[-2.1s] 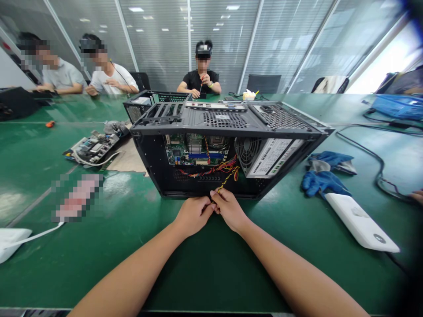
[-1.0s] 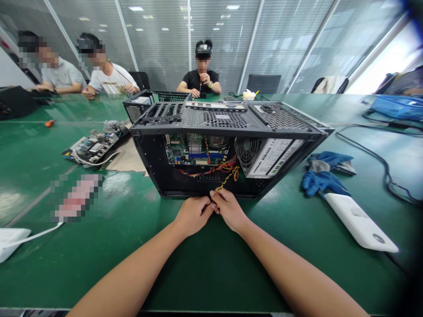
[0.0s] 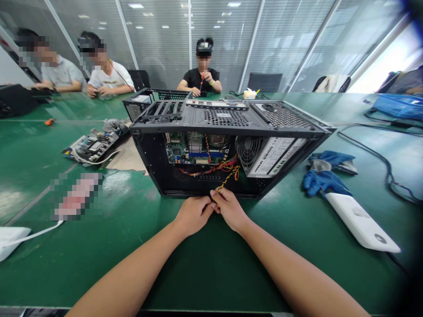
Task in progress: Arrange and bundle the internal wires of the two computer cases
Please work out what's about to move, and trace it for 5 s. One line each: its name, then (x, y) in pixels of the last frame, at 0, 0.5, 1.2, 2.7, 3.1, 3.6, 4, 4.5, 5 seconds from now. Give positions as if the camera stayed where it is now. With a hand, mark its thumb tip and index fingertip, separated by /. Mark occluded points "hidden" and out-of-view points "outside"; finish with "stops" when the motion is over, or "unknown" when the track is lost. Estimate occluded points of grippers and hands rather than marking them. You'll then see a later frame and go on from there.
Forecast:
right hand: (209, 191)/(215, 200) (209, 191)/(215, 199) (209, 191)/(215, 199) (209, 191)/(215, 199) (209, 191)/(214, 199) (209, 190)/(215, 200) (216, 185)/(214, 197) stops

